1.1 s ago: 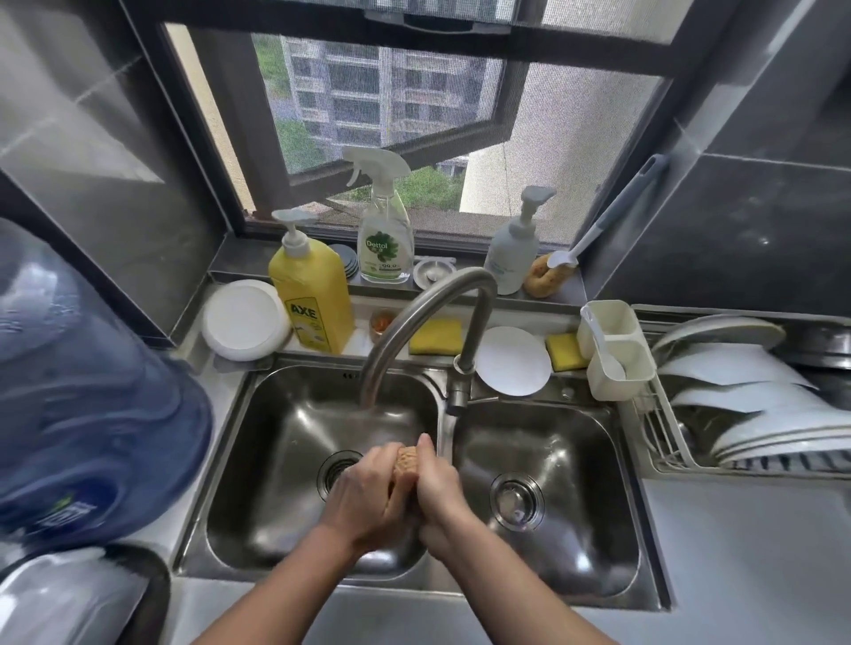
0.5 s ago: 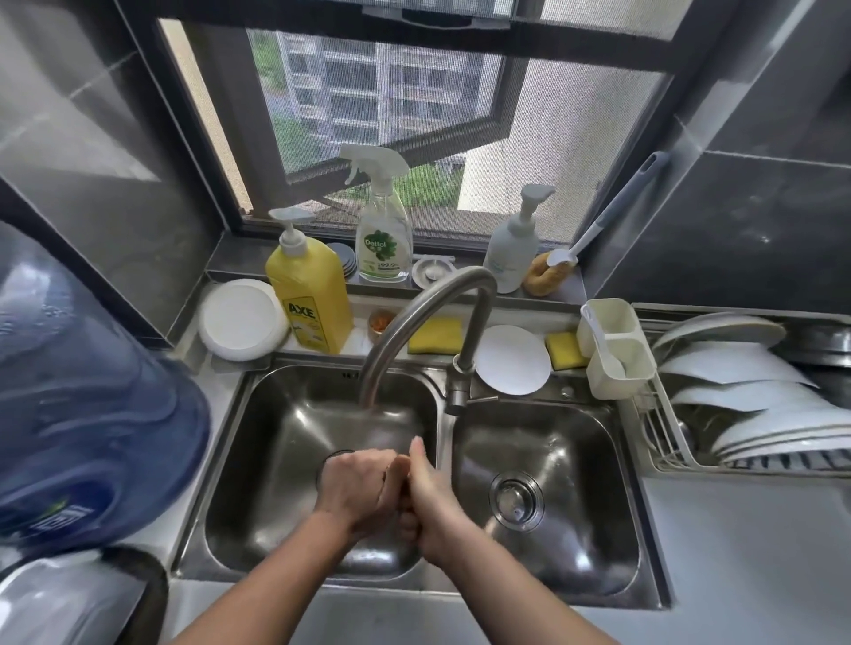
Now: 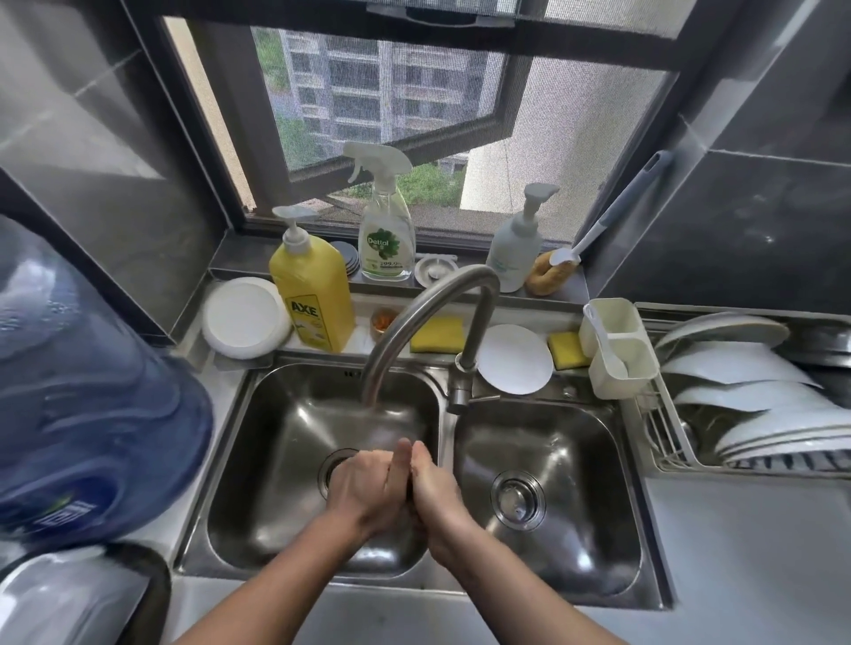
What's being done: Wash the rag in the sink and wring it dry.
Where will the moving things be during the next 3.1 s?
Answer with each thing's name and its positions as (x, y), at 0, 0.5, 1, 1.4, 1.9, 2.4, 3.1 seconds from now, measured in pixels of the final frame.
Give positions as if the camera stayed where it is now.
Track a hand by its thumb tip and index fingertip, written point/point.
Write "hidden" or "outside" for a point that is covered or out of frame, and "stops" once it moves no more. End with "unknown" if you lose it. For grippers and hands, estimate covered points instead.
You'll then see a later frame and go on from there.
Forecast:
small tan rag: hidden hidden hidden (422, 465) (418, 467) (414, 469) (494, 456)
left hand: (410, 443)/(399, 481) (415, 477)/(406, 496) (412, 478)/(402, 489) (410, 442)/(393, 477) (412, 442)/(422, 474) (404, 434)/(407, 472) (441, 496)/(443, 509)
right hand: (413, 443)/(389, 484) (405, 449)/(417, 482) (404, 444)/(420, 474) (432, 419)/(415, 494) (416, 428)/(419, 467) (420, 433)/(427, 472) (499, 452)/(500, 475)

